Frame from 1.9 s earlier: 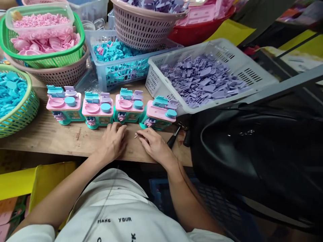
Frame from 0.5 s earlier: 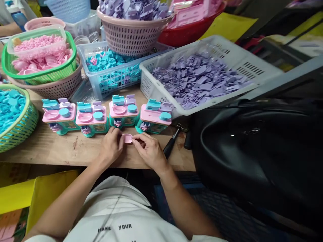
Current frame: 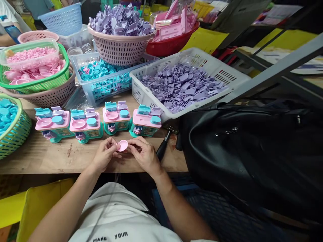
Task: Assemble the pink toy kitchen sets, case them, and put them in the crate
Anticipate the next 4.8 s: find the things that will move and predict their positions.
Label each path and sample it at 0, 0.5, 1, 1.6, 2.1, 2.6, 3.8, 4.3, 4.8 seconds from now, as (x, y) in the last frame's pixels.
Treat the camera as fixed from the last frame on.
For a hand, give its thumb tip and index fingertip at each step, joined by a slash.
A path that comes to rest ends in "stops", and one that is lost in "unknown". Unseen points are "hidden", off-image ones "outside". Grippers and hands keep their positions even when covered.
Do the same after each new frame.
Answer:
pink and teal toy kitchen set: (146, 122) (146, 122) (146, 122) (146, 122) (146, 122) (143, 121) (145, 127) (140, 127) (140, 136)
small pink oval dish: (122, 145) (122, 148) (121, 151) (120, 149) (118, 148) (135, 122) (137, 129) stops
left hand: (124, 144)/(116, 147) (124, 145)/(115, 146) (123, 147)/(122, 148) (122, 149)/(125, 151) (122, 144)/(122, 146) (131, 132)/(137, 123) (140, 132)/(134, 121) (131, 133)/(130, 115) (117, 134)/(128, 123)
right hand: (129, 144)/(125, 144) (134, 143)/(128, 142) (126, 147)/(125, 148) (126, 149)/(126, 152) (125, 153)/(124, 149) (144, 122)/(141, 120) (149, 137)/(154, 127) (148, 137)/(149, 123) (197, 75)/(193, 71)

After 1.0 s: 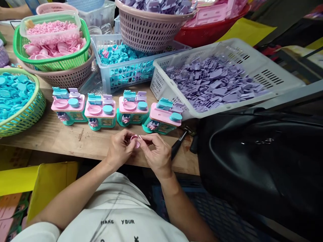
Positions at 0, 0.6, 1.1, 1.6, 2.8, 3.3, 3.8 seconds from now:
pink and teal toy kitchen set: (164, 117) (164, 117) (164, 117) (161, 115) (163, 121) (156, 120) (158, 129)
small pink oval dish: (135, 142) (136, 140) (135, 138) (155, 113) (158, 122) stops
left hand: (135, 139)/(134, 140) (135, 140)/(137, 142) (135, 136)/(135, 137) (146, 124)/(153, 116) (155, 126)/(150, 113) (145, 125)/(147, 106) (133, 124)/(147, 113)
right hand: (140, 139)/(138, 139) (140, 141)/(138, 144) (138, 145)/(138, 141) (162, 115)/(159, 113) (165, 133)/(172, 122) (163, 132)/(166, 118) (246, 66)/(240, 60)

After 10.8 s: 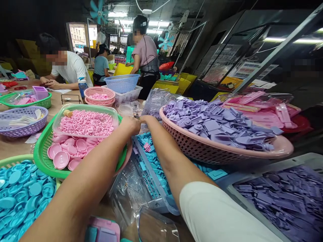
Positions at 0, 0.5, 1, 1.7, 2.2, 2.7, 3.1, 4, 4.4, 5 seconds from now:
clear plastic cover: hidden (144, 92) hidden outside hidden hidden hidden hidden hidden hidden
clear plastic cover: hidden (144, 88) (210, 125) (321, 223) outside stops

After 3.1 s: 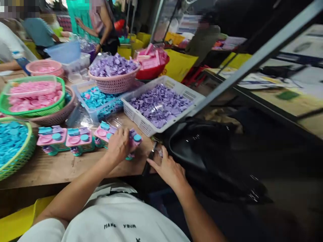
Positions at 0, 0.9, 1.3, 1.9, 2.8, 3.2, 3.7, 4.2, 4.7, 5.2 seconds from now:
pink and teal toy kitchen set: (133, 142) (141, 149) (139, 149) (139, 150) (140, 150) (139, 149) (136, 151) (137, 148) (144, 144) (151, 142)
small pink oval dish: hidden (146, 152) hidden hidden hidden hidden hidden hidden (148, 148) (153, 147)
clear plastic cover: (156, 156) (170, 158) (142, 147) (142, 148) (143, 149) (141, 148) (138, 150) (140, 149) (143, 143) (148, 142)
left hand: (135, 146)/(128, 133) (142, 166)/(135, 133) (144, 165)/(139, 139) (145, 165)/(139, 139) (145, 166)/(139, 138) (144, 165)/(137, 136) (143, 164)/(137, 137) (142, 164)/(136, 134) (144, 158)/(142, 131) (147, 156)/(144, 129)
right hand: (150, 160)/(163, 147) (161, 170)/(162, 138) (141, 158)/(131, 133) (139, 159)/(131, 135) (141, 160)/(132, 133) (137, 160)/(132, 133) (134, 157)/(128, 136) (136, 159)/(130, 132) (144, 158)/(151, 130) (146, 160)/(159, 133)

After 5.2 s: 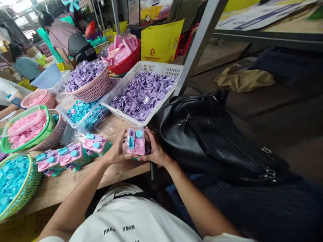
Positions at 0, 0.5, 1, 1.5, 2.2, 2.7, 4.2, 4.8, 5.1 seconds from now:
pink and teal toy kitchen set: (136, 142) (137, 146) (133, 147) (132, 151) (129, 156) stops
pink and teal toy kitchen set: (96, 145) (96, 145) (96, 145) (96, 145) (96, 145) (103, 141) (116, 153) stops
clear plastic cover: (136, 141) (136, 143) (133, 144) hidden hidden (130, 150) stops
clear plastic cover: (105, 128) (106, 128) (102, 115) (96, 151) (91, 144) (111, 133) (108, 151) stops
left hand: (134, 158)/(127, 130) (105, 126)/(109, 120) (94, 113)/(96, 116) (102, 161)/(105, 161) (91, 145)/(102, 141) (106, 145)/(94, 132) (120, 165)/(110, 142) stops
right hand: (137, 161)/(145, 128) (137, 160)/(148, 134) (133, 154)/(138, 129) (101, 168)/(85, 146) (86, 162)/(79, 130) (105, 147)/(106, 116) (110, 164)/(94, 147) stops

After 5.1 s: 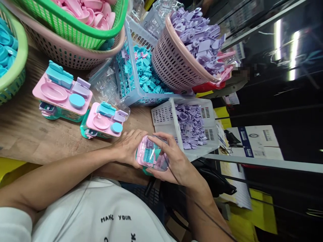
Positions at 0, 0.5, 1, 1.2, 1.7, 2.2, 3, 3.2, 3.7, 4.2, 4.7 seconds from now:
pink and teal toy kitchen set: (147, 153) (147, 153) (148, 151) (148, 151) (152, 131) stops
pink and teal toy kitchen set: (104, 122) (104, 122) (104, 122) (104, 122) (104, 122) (108, 128) (100, 152) (124, 149) (136, 152) (139, 154) (136, 153)
clear plastic cover: (155, 153) (154, 153) (154, 150) (154, 150) (159, 130) (163, 128) stops
clear plastic cover: (119, 111) (119, 111) (119, 111) (119, 111) (119, 111) (121, 118) (129, 146) (170, 165) (145, 158) (144, 156) (142, 155)
left hand: (144, 167)/(150, 137) (144, 167)/(150, 137) (143, 167)/(150, 134) (143, 167)/(151, 132) (141, 154)/(152, 140) (113, 121)/(113, 95) (94, 175)/(106, 124) (123, 172)/(125, 127) (135, 170)/(134, 135) (141, 173)/(135, 136) (138, 170)/(135, 134)
right hand: (148, 166)/(148, 137) (148, 165)/(144, 136) (148, 164)/(142, 133) (146, 164)/(145, 134) (151, 137)/(160, 115) (123, 124)/(117, 122) (123, 154)/(132, 135) (148, 174)/(168, 143) (135, 169)/(135, 141) (134, 171)/(137, 137) (153, 161)/(130, 151)

